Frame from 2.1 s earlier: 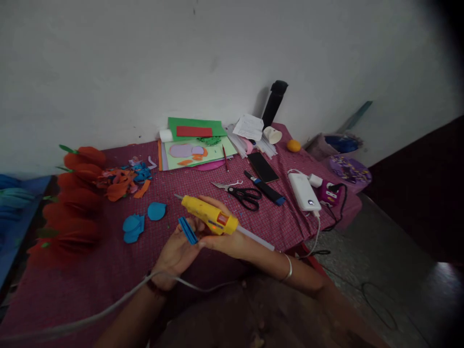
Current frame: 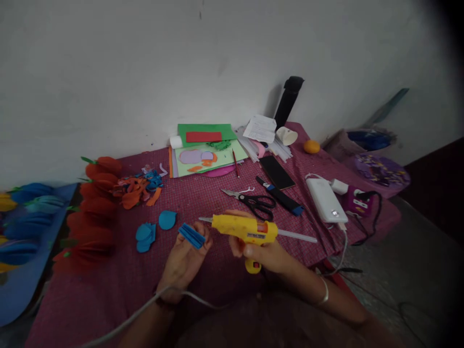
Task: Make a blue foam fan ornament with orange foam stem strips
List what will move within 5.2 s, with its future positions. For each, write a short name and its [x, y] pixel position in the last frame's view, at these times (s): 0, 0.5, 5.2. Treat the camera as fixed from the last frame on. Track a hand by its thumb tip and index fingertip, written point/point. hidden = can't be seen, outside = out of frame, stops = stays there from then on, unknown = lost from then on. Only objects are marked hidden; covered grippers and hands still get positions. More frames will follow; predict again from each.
yellow hot glue gun: [246, 230] [243, 238] [321, 167]
stack of folded blue foam pieces: [192, 236] [191, 234] [213, 229]
left hand: [195, 236]/[194, 235] [191, 233]/[191, 231] [212, 231]/[209, 232]
right hand: [244, 255]/[224, 215] [243, 264]/[222, 224] [307, 163]/[304, 153]

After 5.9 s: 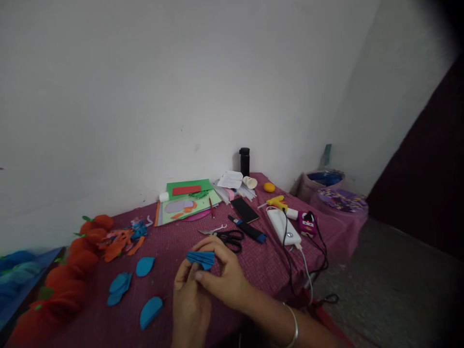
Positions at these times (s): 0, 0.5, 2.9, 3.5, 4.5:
yellow hot glue gun: [277, 202] [277, 202] hidden [219, 260] [218, 269]
stack of folded blue foam pieces: [201, 259] [215, 294] [170, 261] [173, 270] [174, 269]
left hand: [202, 264]/[197, 258] [214, 301]/[209, 288] [169, 261]/[164, 266] [172, 270]/[166, 275] [173, 269]/[167, 274]
right hand: [197, 274]/[196, 259] [219, 306]/[215, 293] unknown

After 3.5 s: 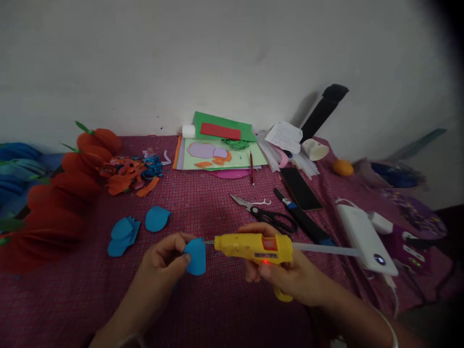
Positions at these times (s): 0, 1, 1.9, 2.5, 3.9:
yellow hot glue gun: [257, 249] [253, 260] [263, 254] [255, 261] [271, 254]
stack of folded blue foam pieces: [195, 256] [197, 258] [196, 255] [198, 257] [205, 254]
left hand: [195, 255]/[185, 264] [197, 257]/[187, 266] [194, 252]/[187, 262] [196, 254]/[189, 265] [177, 272]/[205, 274]
right hand: [254, 272]/[241, 234] [251, 281]/[237, 238] [259, 273]/[245, 232] [250, 289]/[237, 238] [283, 278]/[249, 239]

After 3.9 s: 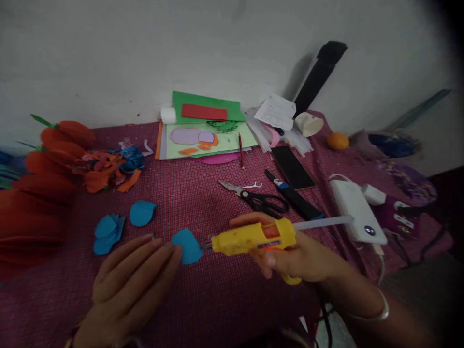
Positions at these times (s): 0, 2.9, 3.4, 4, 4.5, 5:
yellow hot glue gun: [257, 239] [348, 177] stops
stack of folded blue foam pieces: [187, 246] [33, 223] [85, 225] [132, 228] [138, 244] [144, 253]
orange foam leaf: [188, 151] [188, 151] [188, 151] [187, 153] [138, 202] [160, 229]
left hand: [158, 266]/[186, 266] [24, 233]/[31, 226] unknown
right hand: [263, 265]/[232, 226] [253, 152]/[258, 158] [206, 134]/[203, 137] [191, 152]/[193, 152] [136, 203]/[145, 201] [152, 240]/[161, 237]

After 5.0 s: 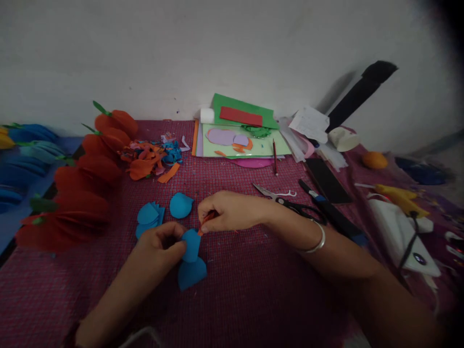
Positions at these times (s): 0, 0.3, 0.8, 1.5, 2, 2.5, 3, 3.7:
stack of folded blue foam pieces: [190, 246] [193, 247] [194, 247] [194, 248] [194, 248] [190, 243] [190, 236] [189, 236]
orange foam leaf: [205, 223] [207, 225] [208, 222] [208, 224] [204, 218] [198, 212] [195, 207] [194, 207]
left hand: [189, 243]/[184, 248] [191, 245]/[187, 249] [193, 245]/[187, 251] [195, 245]/[188, 251] [194, 246]/[188, 251] [190, 238]/[182, 242] [189, 231]/[182, 239] [188, 232]/[181, 239]
right hand: [200, 234]/[207, 232] [203, 234]/[208, 231] [203, 235]/[209, 232] [204, 234]/[210, 232] [202, 236]/[205, 231] [195, 191]/[200, 211] [189, 223]/[196, 216] [190, 219]/[194, 216]

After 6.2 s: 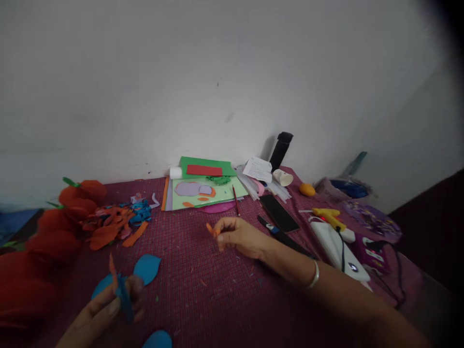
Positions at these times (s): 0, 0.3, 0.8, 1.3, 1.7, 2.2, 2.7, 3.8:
stack of folded blue foam pieces: hidden [169, 277] [208, 291] [211, 295] [211, 296] [212, 297] [215, 294] [190, 321]
orange foam leaf: hidden [174, 268] [225, 315] [229, 322] [231, 322] [233, 322] [232, 318] [189, 274]
orange foam stem strip: [212, 230] [234, 238] [262, 268] [252, 273] [249, 282] [249, 280] [245, 270] [246, 273]
right hand: [215, 242]/[216, 235] [222, 244]/[224, 239] [243, 280]/[246, 272] [237, 290]/[241, 285] [238, 294]/[243, 299] [237, 288]/[238, 295] [238, 279]/[234, 279] [233, 286]/[226, 277]

